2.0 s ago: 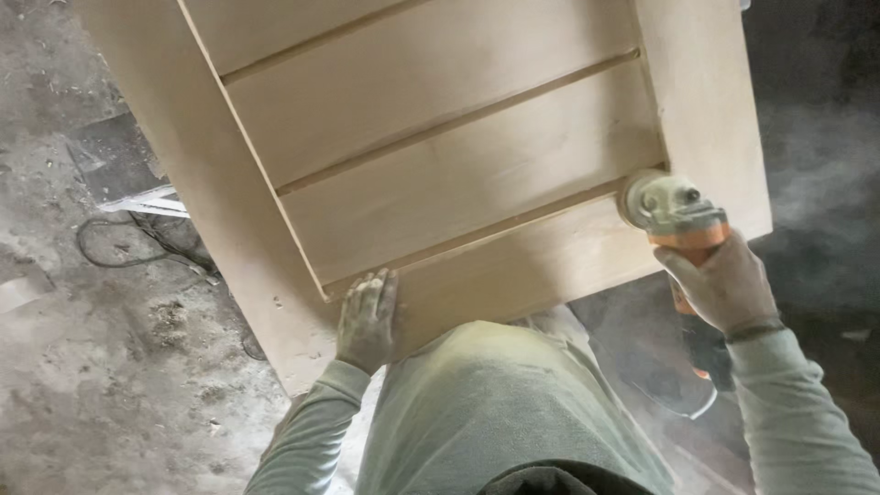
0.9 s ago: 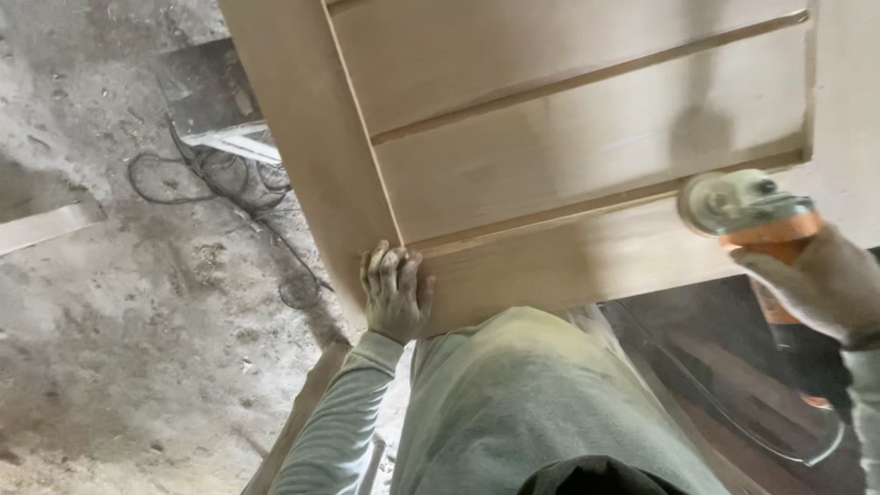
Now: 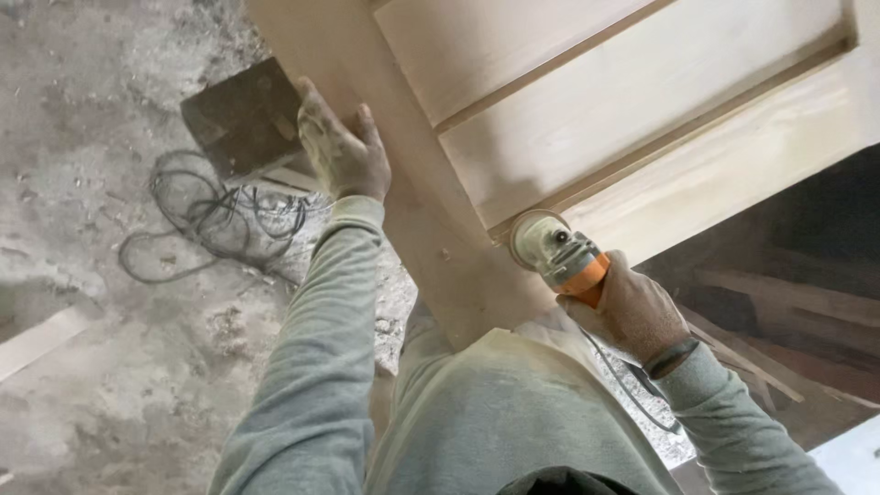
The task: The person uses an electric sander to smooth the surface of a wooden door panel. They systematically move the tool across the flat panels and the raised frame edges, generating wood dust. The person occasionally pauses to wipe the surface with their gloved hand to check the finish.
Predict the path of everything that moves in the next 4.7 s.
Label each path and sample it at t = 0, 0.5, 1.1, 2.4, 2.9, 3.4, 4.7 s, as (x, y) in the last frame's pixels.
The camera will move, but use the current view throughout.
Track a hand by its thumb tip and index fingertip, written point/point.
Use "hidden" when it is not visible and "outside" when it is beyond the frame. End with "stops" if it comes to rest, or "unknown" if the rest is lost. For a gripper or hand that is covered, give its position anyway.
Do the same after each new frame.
left hand: (364, 100)/(299, 74) (360, 98)/(294, 73) (362, 102)/(295, 73) (358, 101)/(291, 76) (358, 103)/(292, 75) (355, 103)/(287, 83) (349, 97)/(281, 76)
right hand: (568, 300)/(600, 271) (599, 263)/(632, 246) (602, 272)/(640, 256) (565, 292)/(594, 262) (709, 220)/(723, 206) (666, 230)/(686, 210) (838, 147)/(850, 131)

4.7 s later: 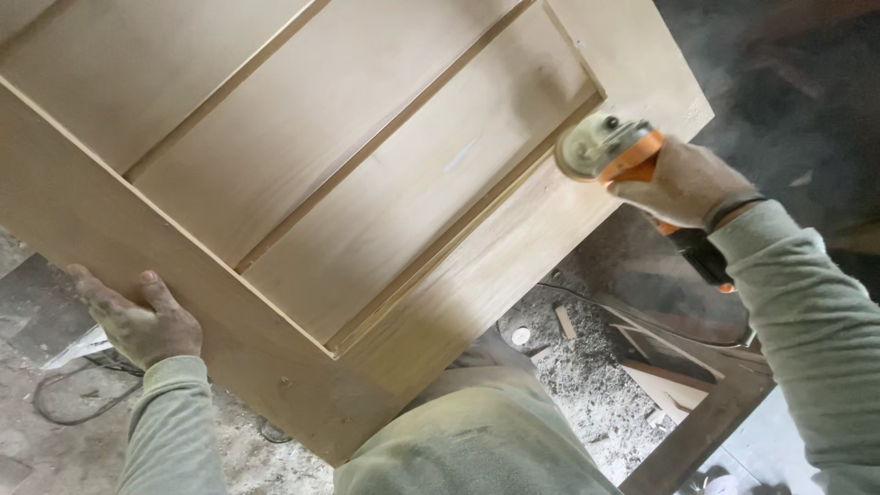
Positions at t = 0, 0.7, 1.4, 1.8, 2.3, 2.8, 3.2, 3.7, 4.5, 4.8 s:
left hand: (145, 267)/(71, 267) (139, 263)/(60, 268) (133, 263)/(57, 266) (136, 263)/(58, 266) (128, 269)/(54, 273) (132, 276)/(60, 278) (136, 283)/(63, 282) stops
right hand: (618, 192)/(634, 168) (589, 208)/(600, 183) (615, 194)/(628, 172) (635, 172)/(653, 155) (623, 166)/(638, 160) (531, 267)/(538, 242) (580, 221)/(583, 195) (578, 242)/(588, 219) (600, 219)/(610, 199) (547, 277)/(556, 242)

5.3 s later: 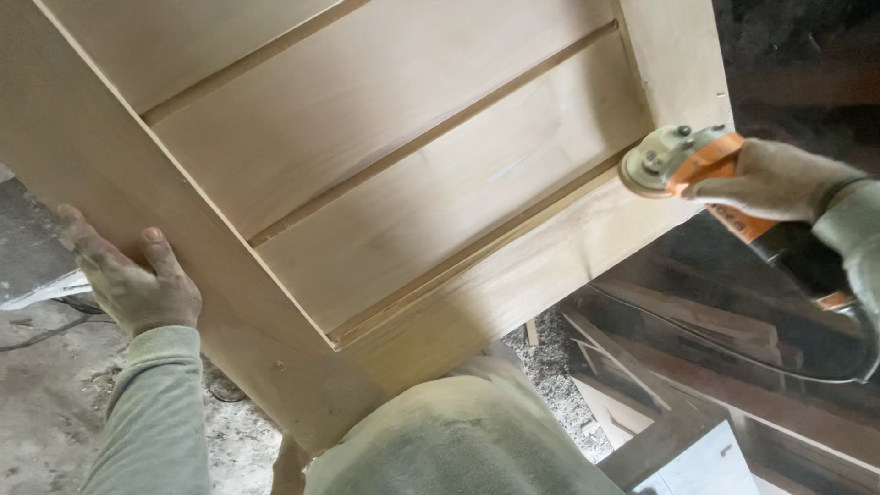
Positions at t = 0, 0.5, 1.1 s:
right hand: (689, 194)/(703, 190) (583, 279)/(592, 243) (584, 290)/(597, 252)

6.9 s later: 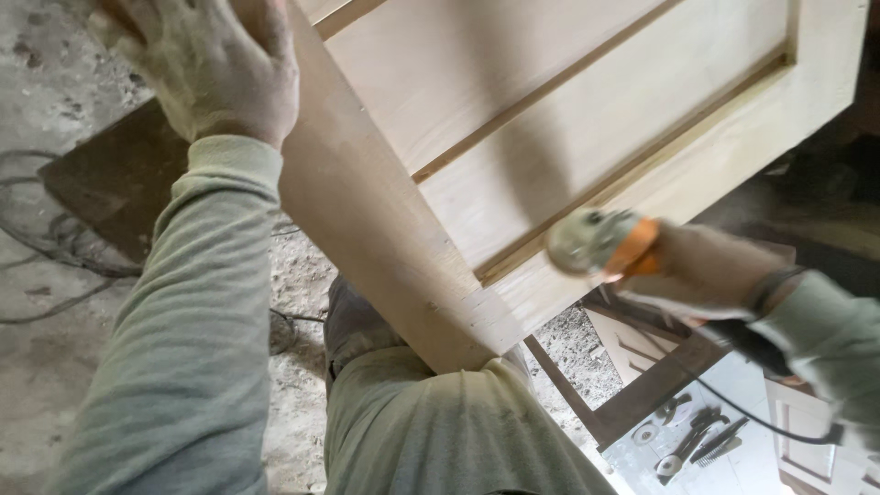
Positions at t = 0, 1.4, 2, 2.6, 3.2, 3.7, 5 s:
left hand: outside outside outside outside outside outside (319, 14)/outside
right hand: (618, 287)/(612, 259) (630, 265)/(654, 239) (588, 294)/(606, 265) (721, 147)/(747, 132) (782, 112)/(790, 101) (795, 98)/(798, 74) (769, 126)/(763, 95)

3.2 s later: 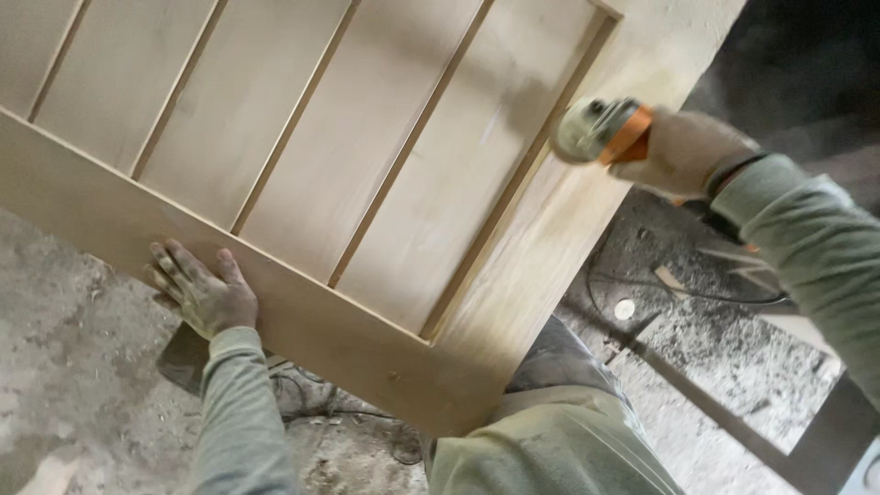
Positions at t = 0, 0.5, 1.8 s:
left hand: (223, 250)/(164, 242) (248, 263)/(195, 274) (265, 282)/(224, 294)
right hand: (616, 174)/(639, 150) (604, 170)/(615, 138) (586, 204)/(586, 173)

